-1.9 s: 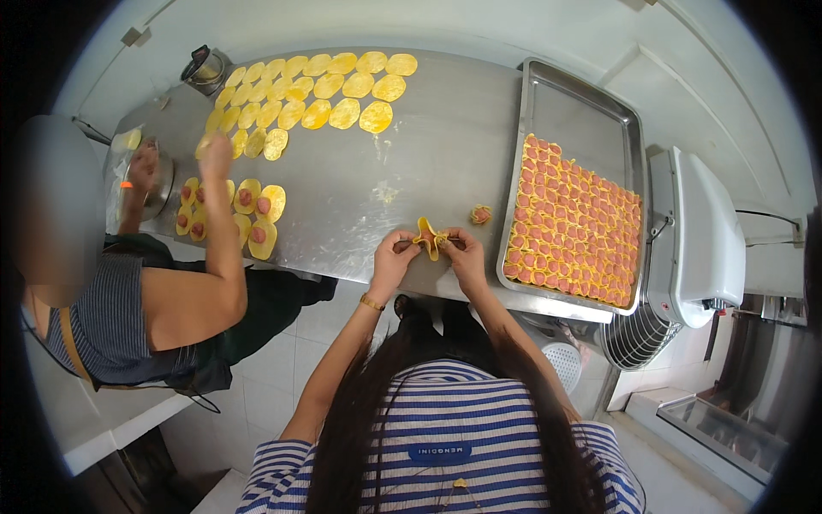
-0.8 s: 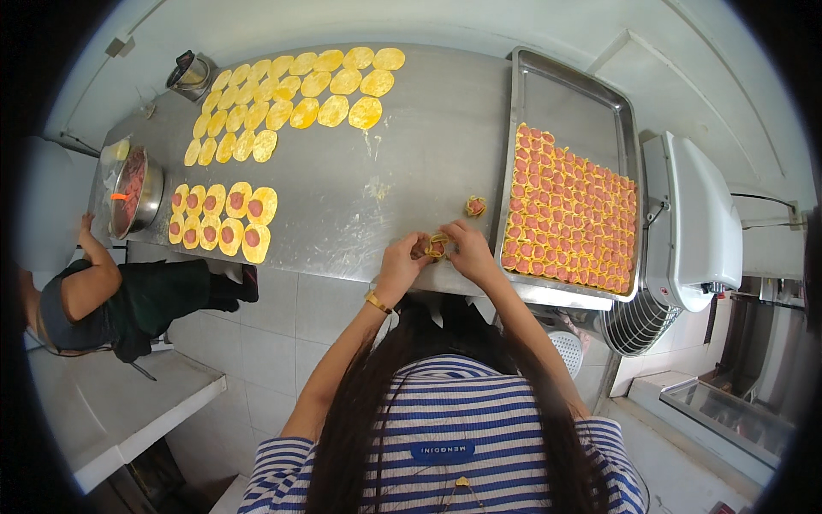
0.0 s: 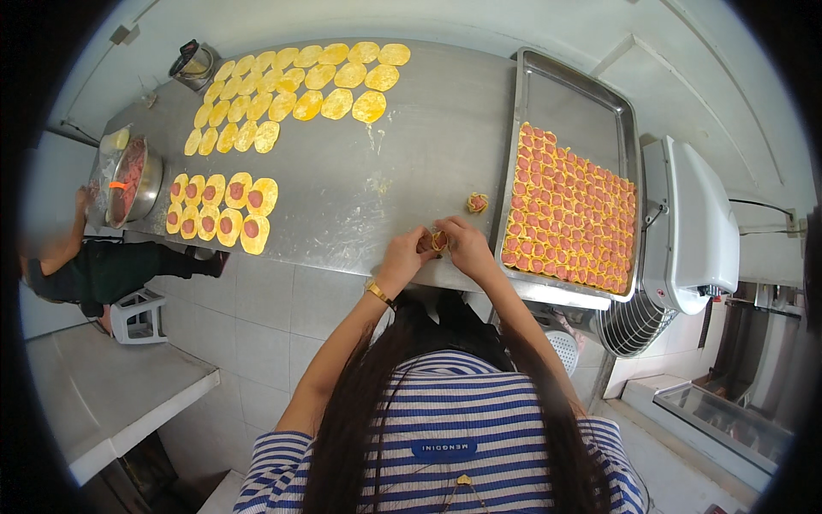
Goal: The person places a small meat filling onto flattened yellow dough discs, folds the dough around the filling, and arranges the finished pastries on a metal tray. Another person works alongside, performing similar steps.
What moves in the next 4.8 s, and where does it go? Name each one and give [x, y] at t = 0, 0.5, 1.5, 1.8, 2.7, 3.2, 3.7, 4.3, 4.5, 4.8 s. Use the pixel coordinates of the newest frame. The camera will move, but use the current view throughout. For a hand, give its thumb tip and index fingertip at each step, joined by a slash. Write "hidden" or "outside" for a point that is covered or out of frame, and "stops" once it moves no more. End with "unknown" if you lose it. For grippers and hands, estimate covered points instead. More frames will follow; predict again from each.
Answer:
folded yellow meat dumpling: [437, 240] [433, 239] [559, 134] [552, 142] [549, 147] hidden hidden hidden hidden hidden
folded yellow meat dumpling: [477, 203] [477, 203] [477, 203] [477, 203] [478, 200] [513, 202] [571, 448] [581, 509] [601, 511] outside
left hand: [436, 250]/[428, 240] [434, 248]/[427, 239] [424, 237]/[417, 239] [422, 239]/[415, 240] [468, 216]/[472, 189] [499, 216]/[505, 198] [561, 439]/[573, 437] [575, 501]/[582, 502] [595, 506]/[600, 506] outside
right hand: [450, 241]/[440, 230] [450, 242]/[436, 230] [560, 140]/[559, 127] [557, 150]/[549, 141] [558, 152]/[549, 142] [607, 280]/[613, 265] [562, 435]/[576, 433] [579, 504]/[582, 505] outside outside

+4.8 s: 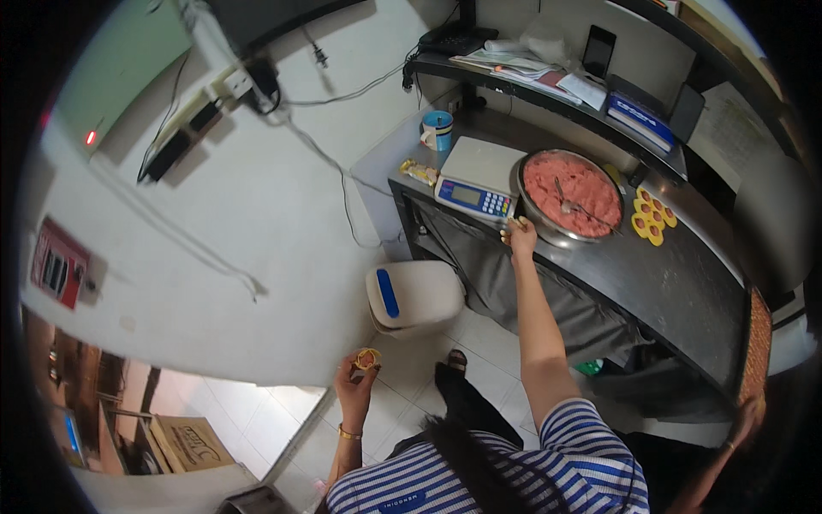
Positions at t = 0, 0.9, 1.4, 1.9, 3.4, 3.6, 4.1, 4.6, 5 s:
folded yellow meat dumpling: [366, 360] [440, 182] [472, 154] [478, 157] [482, 156] [482, 156] [484, 157] [472, 158] [512, 359]
left hand: [375, 367]/[365, 352] [442, 190]/[439, 176] [471, 162]/[471, 151] [479, 164]/[477, 152] [483, 147]/[480, 124] [480, 146]/[477, 123] [480, 159]/[478, 134] [469, 166]/[474, 157] [504, 360]/[522, 353]
right hand: [508, 219]/[516, 219] [513, 245]/[524, 242] [515, 399]/[521, 399] [507, 419]/[511, 419] [510, 423]/[514, 423] [511, 421]/[515, 420] [515, 424]/[517, 423] [505, 422]/[507, 424] [513, 394]/[529, 385]

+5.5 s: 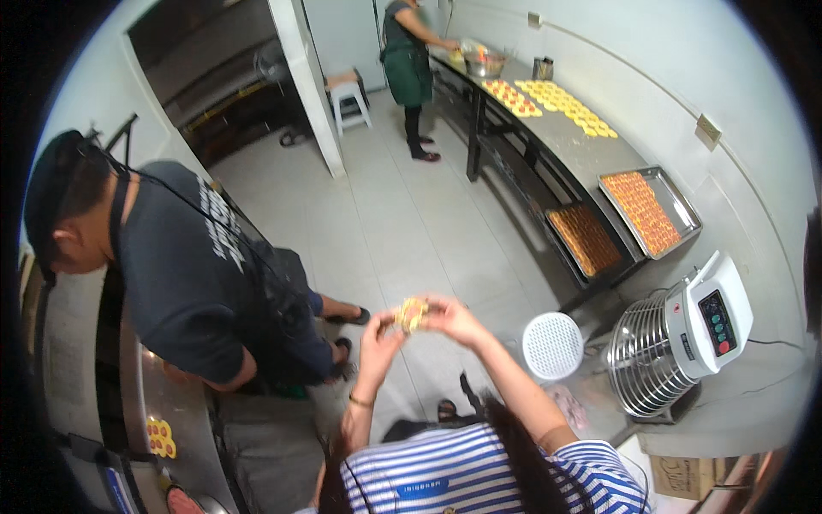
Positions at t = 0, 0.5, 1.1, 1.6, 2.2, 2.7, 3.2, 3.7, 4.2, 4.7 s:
folded yellow meat dumpling: [411, 314] [458, 198] [487, 124] [508, 99] [519, 91] [521, 95] [530, 104] [549, 126] [609, 154] [651, 180]
left hand: [402, 330]/[396, 313] [447, 198]/[460, 198] [481, 129]/[491, 131] [503, 105]/[510, 106] [516, 98]/[523, 99] [518, 105]/[523, 107] [524, 115]/[529, 116] [539, 133]/[543, 138] [549, 147]/[552, 151] [550, 155]/[549, 152]
right hand: [415, 326]/[407, 304] [459, 201]/[459, 183] [489, 127]/[486, 118] [511, 103]/[508, 96] [520, 99]/[522, 93] [522, 103]/[524, 96] [529, 111]/[530, 105] [548, 135]/[552, 130] [605, 170]/[612, 168] [647, 192]/[652, 191]

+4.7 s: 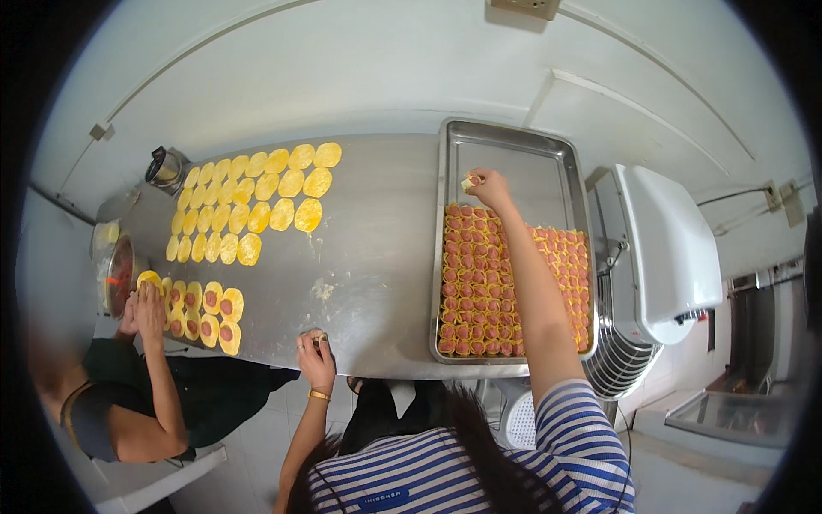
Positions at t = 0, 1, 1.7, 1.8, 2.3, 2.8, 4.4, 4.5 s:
folded yellow meat dumpling: [469, 184] [459, 193] [455, 199] stops
yellow dough disc with meat: [229, 337] [229, 337] [229, 337] [229, 337] [236, 332] [249, 330] [403, 294] [403, 294]
yellow dough disc with meat: [208, 330] [208, 330] [208, 330] [208, 330] [208, 330] [208, 330] [317, 288] [321, 281]
yellow dough disc with meat: [230, 306] [230, 306] [230, 306] [230, 306] [230, 306] [230, 306] [404, 253] [408, 252]
yellow dough disc with meat: [212, 298] [212, 298] [212, 298] [212, 298] [212, 298] [212, 298] [393, 224] [397, 222]
left hand: [323, 340]/[316, 334] [325, 339]/[315, 336] [328, 340]/[321, 336] [326, 340]/[321, 335] [236, 348]/[230, 348] [243, 337]/[245, 326] [342, 317]/[329, 301] [345, 308]/[334, 293]
right hand: [468, 190]/[469, 177] [465, 200]/[452, 190] [467, 199]/[456, 193] [467, 189]/[460, 177] [375, 271]/[358, 268] [323, 336]/[315, 328] [418, 245]/[410, 230] [421, 245]/[414, 228]

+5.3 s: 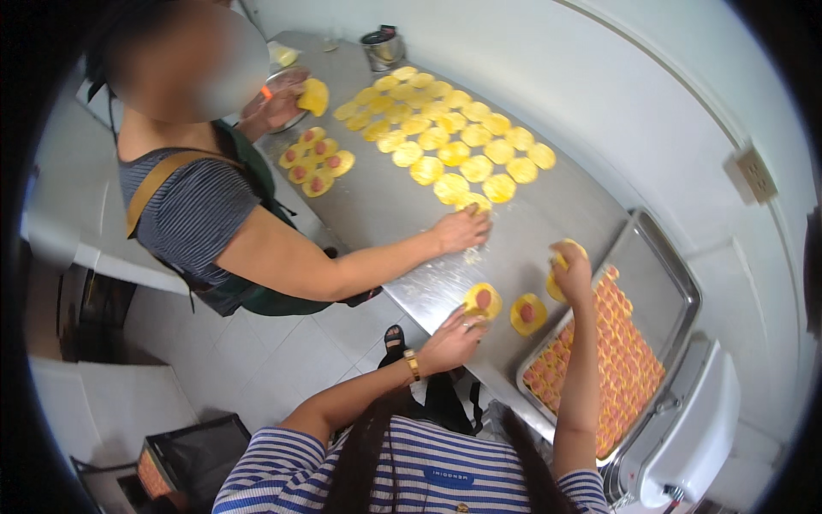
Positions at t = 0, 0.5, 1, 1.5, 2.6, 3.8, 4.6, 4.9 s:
yellow dough disc with meat: [316, 184] [316, 184] [325, 187] [348, 219] [534, 275] [539, 282] stops
yellow dough disc with meat: [299, 172] [299, 172] [305, 173] [329, 203] [538, 241] [540, 254] stops
yellow dough disc with meat: [338, 162] [338, 162] [348, 169] [386, 222] [575, 227] [586, 233] stops
yellow dough disc with meat: [322, 148] [322, 148] [328, 151] [375, 194] [583, 207] [591, 212] stops
yellow dough disc with meat: [311, 136] [311, 136] [311, 136] [311, 136] [311, 136] [384, 199] [448, 281] [448, 281]
left hand: [474, 340]/[484, 328] [332, 248]/[326, 232] [317, 196]/[302, 183] [343, 236]/[326, 217] [517, 268]/[522, 242] [395, 242]/[390, 217] [382, 281]/[391, 271] [417, 287]/[420, 275]
right hand: [550, 266]/[550, 251] [405, 207]/[394, 195] [359, 162]/[347, 153] [405, 223]/[392, 208] [591, 230]/[591, 220] [469, 230]/[476, 212] [495, 319]/[501, 303] [488, 343]/[495, 327]

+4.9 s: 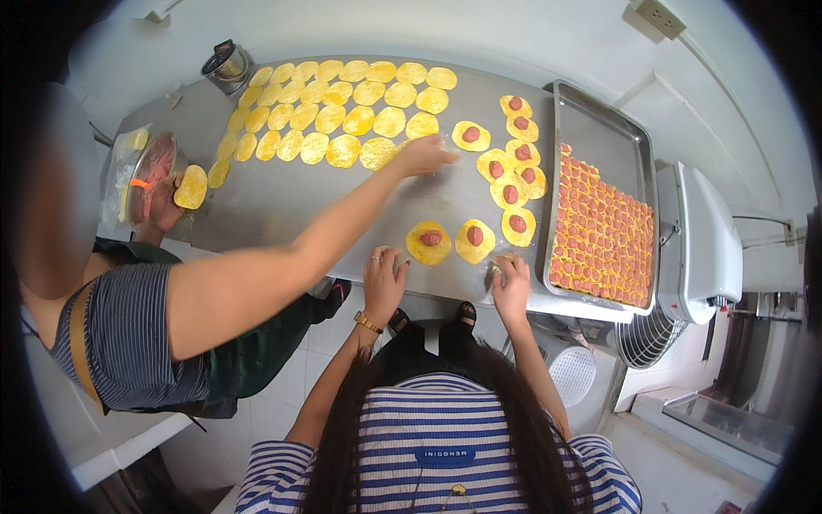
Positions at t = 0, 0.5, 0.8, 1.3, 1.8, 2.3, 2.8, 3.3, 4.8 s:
folded yellow meat dumpling: [566, 149] [566, 149] [566, 149] [566, 149] [566, 149] [546, 141] stops
yellow dough disc with meat: [475, 239] [500, 249] stops
yellow dough disc with meat: [429, 240] [430, 240] [453, 263] [474, 275] [467, 284] [457, 288] stops
left hand: [402, 265]/[398, 252] [416, 242]/[413, 239] [433, 249]/[443, 245] [454, 270]/[459, 264] [441, 285]/[442, 278] [430, 292]/[430, 287] [427, 294]/[428, 290] [428, 293]/[430, 290] [434, 293]/[434, 290]
right hand: [498, 272]/[495, 255] [507, 275]/[504, 257] [473, 257]/[467, 251] [482, 271]/[480, 269] [552, 192]/[547, 180] [553, 144]/[540, 133] [556, 151]/[549, 144] stops

